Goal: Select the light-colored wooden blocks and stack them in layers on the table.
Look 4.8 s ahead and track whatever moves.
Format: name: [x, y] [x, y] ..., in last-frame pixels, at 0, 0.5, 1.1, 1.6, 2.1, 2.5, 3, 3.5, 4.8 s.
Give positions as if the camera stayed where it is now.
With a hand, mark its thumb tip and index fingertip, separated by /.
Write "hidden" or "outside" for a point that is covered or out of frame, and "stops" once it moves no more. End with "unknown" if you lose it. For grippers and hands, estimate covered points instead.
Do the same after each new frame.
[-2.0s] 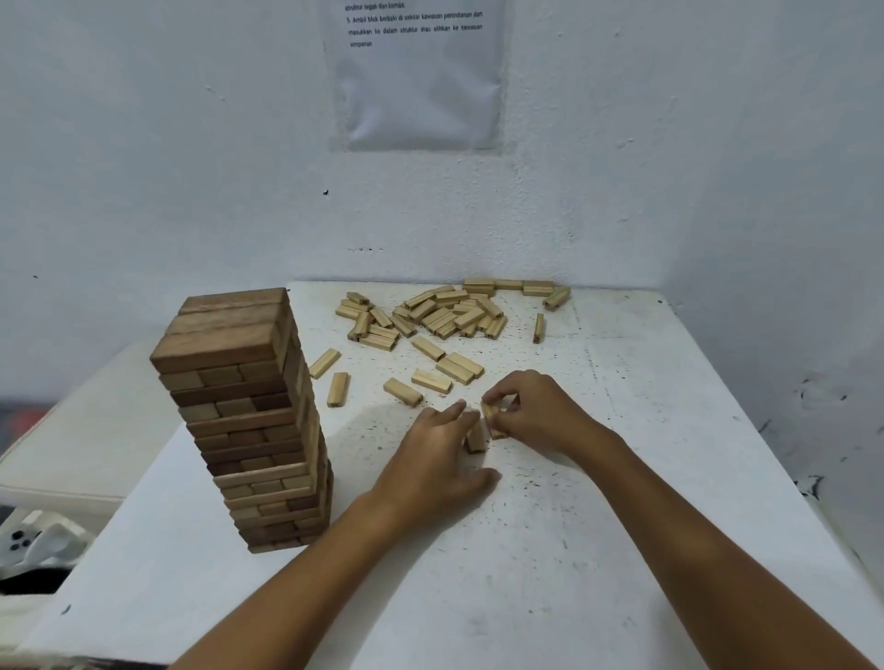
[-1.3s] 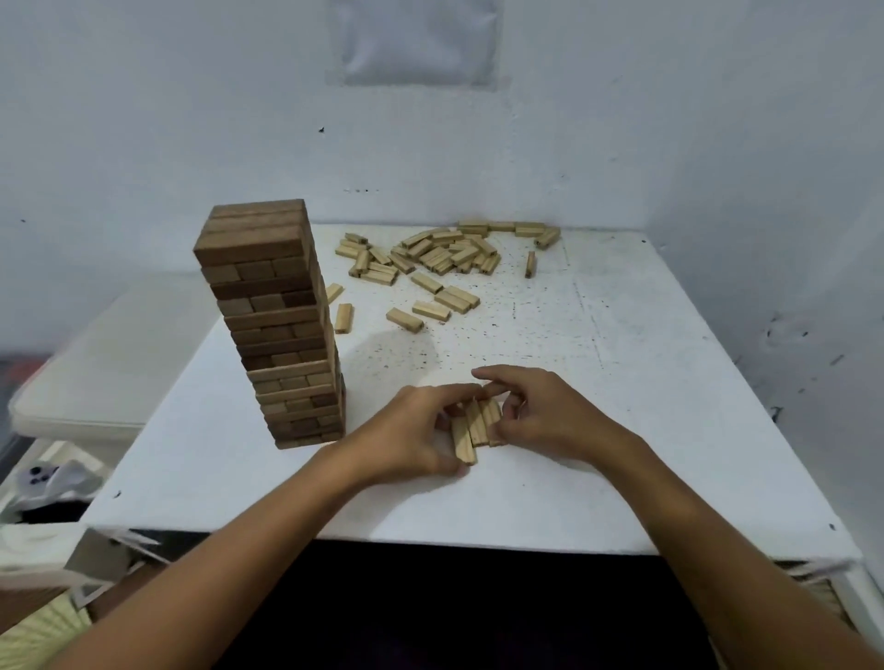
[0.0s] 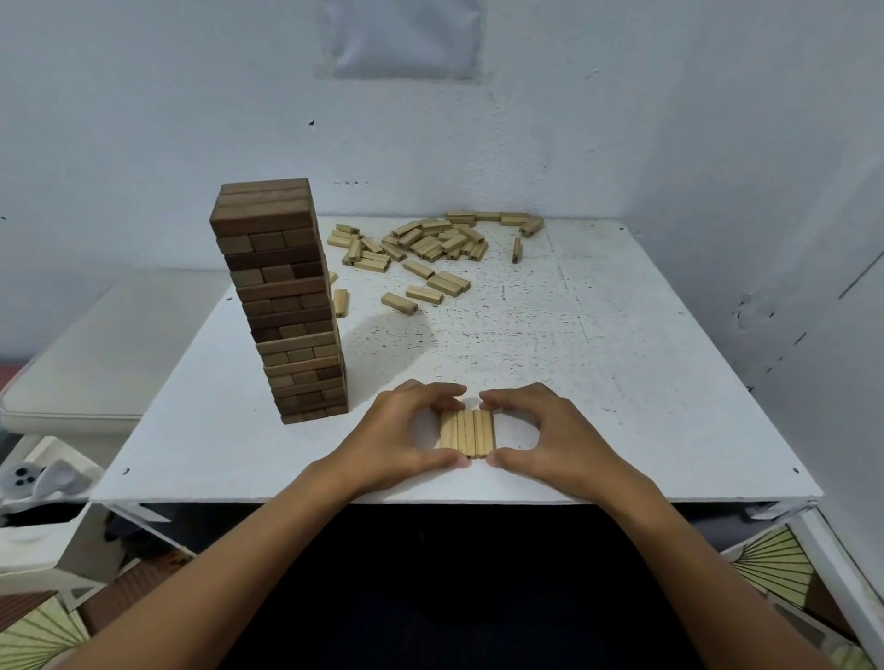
light wooden block: [424, 294] [424, 294] [424, 294] [424, 294] [424, 294] [445, 304] [473, 318] [549, 388] [574, 407]
pair of light wooden blocks: [449, 283] [449, 283] [449, 283] [449, 283] [449, 283] [448, 283] [504, 305] [580, 379] [599, 419]
left hand: [471, 463]/[469, 387] [468, 459]/[469, 390] [466, 459]/[469, 396] [478, 445]/[471, 394] [493, 333]/[473, 303] [476, 312]/[432, 281] [473, 330]/[476, 336] [534, 396]/[537, 399] [610, 442]/[600, 351]
right hand: [485, 456]/[476, 390] [485, 458]/[473, 391] [484, 458]/[473, 391] [481, 450]/[475, 394] [511, 327]/[502, 312] [475, 288]/[448, 273] [529, 328]/[500, 296] [593, 413]/[576, 382] [617, 421]/[616, 369]

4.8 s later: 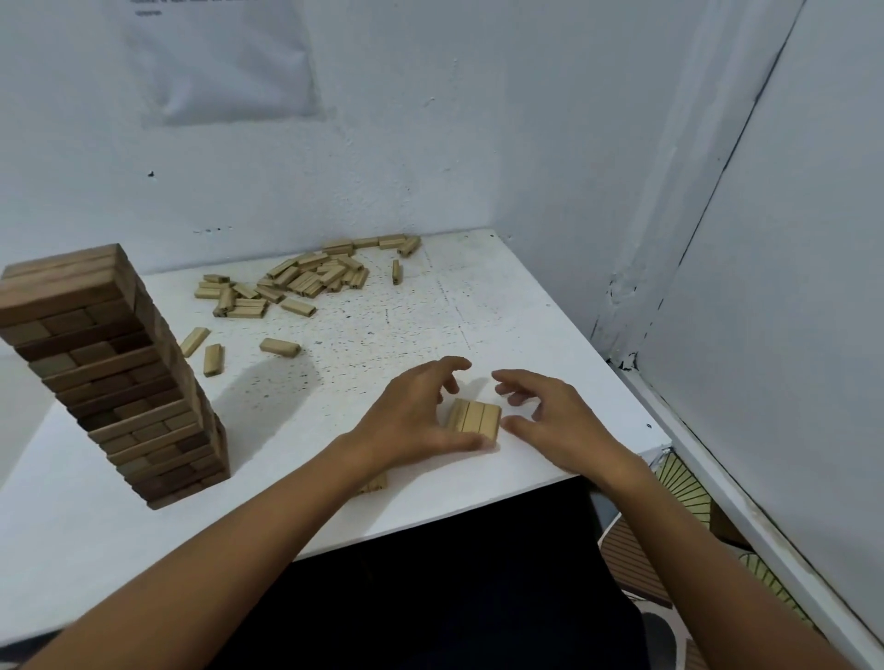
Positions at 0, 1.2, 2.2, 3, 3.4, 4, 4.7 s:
light wooden block: [457, 416] [468, 409] [469, 408] [381, 413] [354, 442] stops
pair of light wooden blocks: [482, 421] [470, 429] [470, 428] [385, 432] [361, 460] stops
left hand: [492, 442]/[472, 357] [413, 349]/[420, 336] [462, 449]/[460, 398] [366, 456]/[373, 407] [341, 488]/[346, 436] [338, 493]/[343, 442] [340, 496]/[345, 440]
right hand: [500, 419]/[491, 370] [527, 359]/[503, 334] [476, 446]/[468, 385] [396, 451]/[380, 397] [368, 482]/[351, 424] [366, 487]/[347, 430] [364, 491]/[346, 429]

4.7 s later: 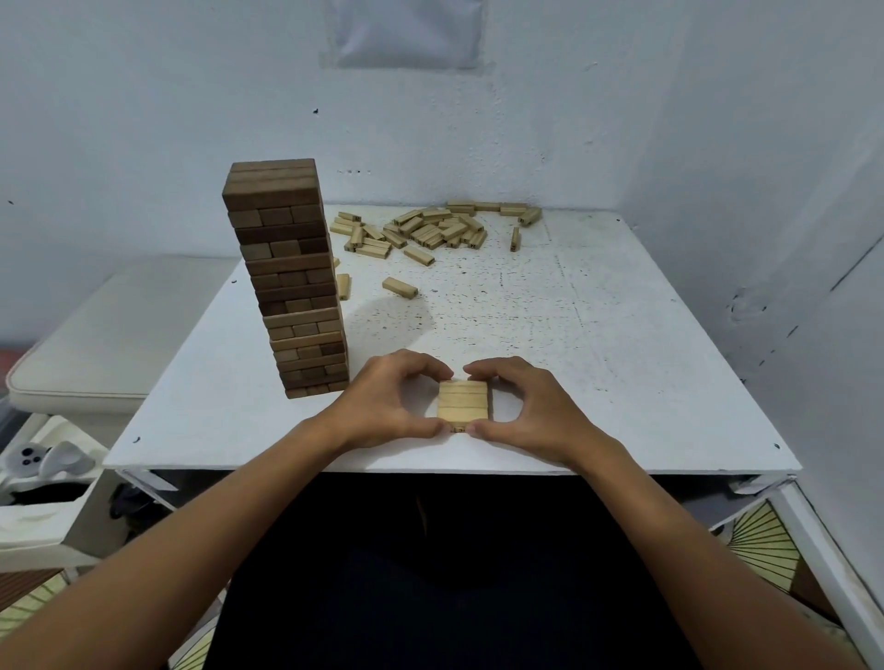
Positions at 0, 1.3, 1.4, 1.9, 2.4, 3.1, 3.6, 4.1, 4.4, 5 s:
light wooden block: hidden hidden hidden hidden hidden [445, 229] [515, 297] [548, 381] stops
light wooden block: hidden hidden hidden hidden hidden [474, 223] [541, 266] [578, 372] [586, 378] [586, 378]
light wooden block: [515, 238] [515, 238] [515, 238] [515, 238] [515, 238] [515, 238] [515, 238] [515, 238] [515, 238] [595, 382]
left hand: [450, 427]/[457, 380] [463, 355]/[459, 338] [472, 334]/[467, 316] [490, 250]/[477, 234] [458, 236]/[460, 236] [448, 238]/[443, 218] [525, 293]/[521, 283] [572, 413]/[549, 367] [578, 418]/[568, 354] [550, 411]/[558, 351]
right hand: [467, 430]/[462, 370] [480, 374]/[478, 355] [492, 351]/[490, 334] [529, 255]/[526, 247] [511, 241]/[502, 224] [474, 222]/[479, 232] [535, 263]/[545, 284] [572, 364]/[590, 383] [593, 345]/[602, 349] [623, 385]/[598, 354]

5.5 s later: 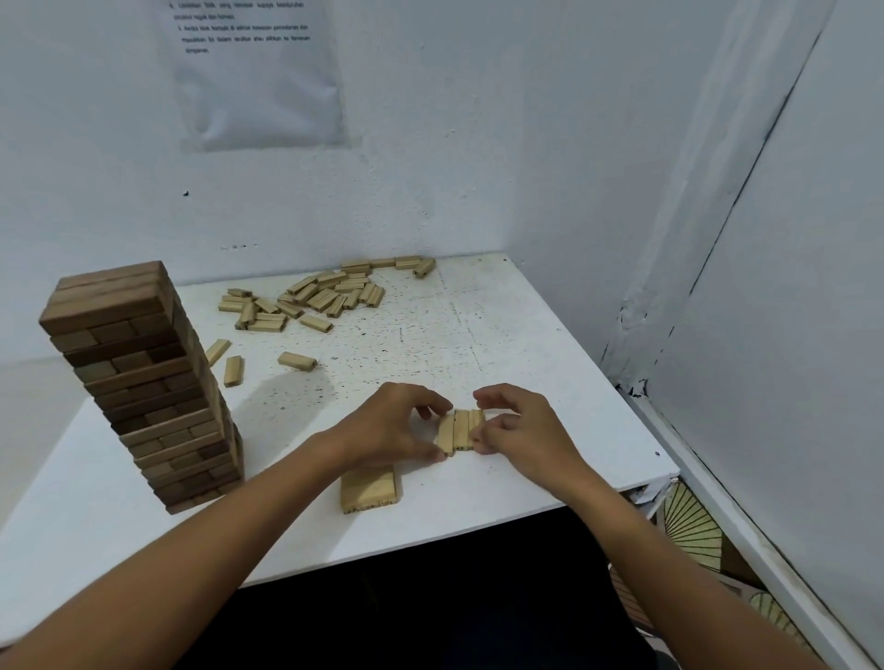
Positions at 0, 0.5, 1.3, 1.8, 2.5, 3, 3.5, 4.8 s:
light wooden block: [443, 434] [448, 432] [380, 434] [351, 466] [353, 469] [352, 469] [348, 477] [348, 477]
light wooden block: [461, 430] [463, 431] [394, 434] [365, 464] stops
light wooden block: [477, 428] [479, 430] [414, 428] [388, 458] [389, 461] [388, 461] [384, 469] [384, 469]
left hand: [446, 455]/[452, 405] [459, 458]/[462, 384] [385, 456]/[388, 382] [362, 493]/[353, 405] [361, 498]/[358, 411] [362, 501]/[360, 405] [371, 468]/[357, 387] [364, 314]/[355, 305]
right hand: [481, 431]/[473, 398] [469, 456]/[468, 381] [404, 454]/[391, 389] [374, 489]/[359, 419] [378, 494]/[358, 421] [377, 494]/[357, 418] [373, 466]/[365, 408] [370, 306]/[364, 289]

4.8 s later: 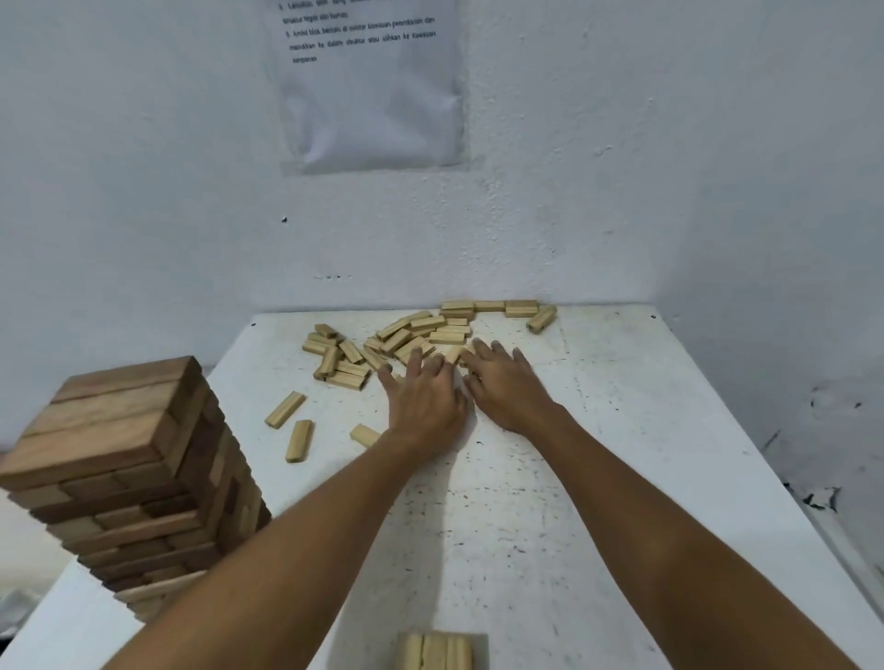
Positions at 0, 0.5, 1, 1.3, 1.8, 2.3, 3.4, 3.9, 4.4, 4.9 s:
pair of light wooden blocks: [445, 355] [483, 440] [547, 584] [588, 617] [610, 631] [599, 621] [628, 596] [631, 605] [626, 592] [626, 593]
light wooden block: [467, 358] [515, 448] [601, 607] [629, 637] [628, 653] [606, 655] [623, 626] [629, 637] [620, 622] [616, 624]
left hand: [460, 384]/[451, 365] [502, 456]/[502, 461] [554, 607]/[562, 599] [590, 656]/[597, 579] [590, 653]/[610, 563] [575, 669]/[621, 544] [550, 481]/[588, 482] [555, 504]/[576, 476] [599, 538]/[599, 491] [596, 637]/[603, 532]
right hand: [468, 370]/[463, 344] [556, 465]/[554, 466] [592, 640]/[592, 599] outside/[617, 570] outside/[629, 566] [606, 663]/[628, 577] [692, 575]/[688, 533] [757, 592]/[715, 497] [667, 586]/[670, 526] [645, 666]/[651, 533]

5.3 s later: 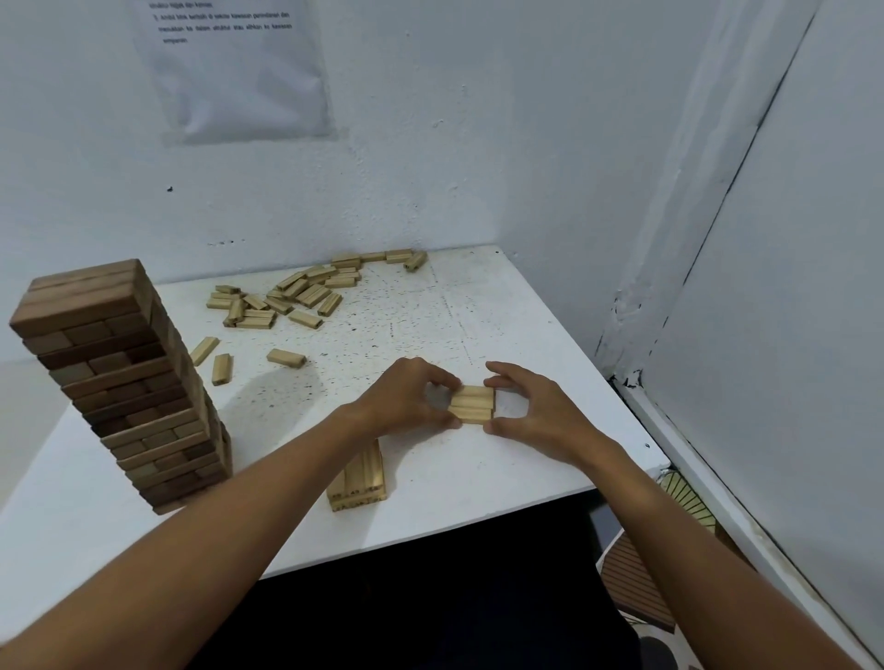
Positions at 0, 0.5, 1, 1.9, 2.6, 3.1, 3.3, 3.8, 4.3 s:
pair of light wooden blocks: [472, 398] [474, 398] [473, 397] [433, 381] [349, 448] stops
light wooden block: [470, 414] [473, 416] [472, 415] [434, 398] [351, 470] stops
left hand: [460, 420]/[462, 382] [464, 425]/[461, 389] [463, 425]/[461, 387] [419, 408]/[418, 355] [342, 490]/[333, 410] [339, 490]/[334, 418] [340, 492]/[336, 422] [343, 500]/[338, 433] [342, 487]/[340, 436]
right hand: [486, 428]/[486, 365] [490, 428]/[488, 367] [486, 428]/[487, 369] [447, 409]/[439, 352] [372, 479]/[355, 416] [372, 484]/[354, 419] [372, 485]/[354, 419] [368, 491]/[366, 414] [375, 483]/[369, 425]

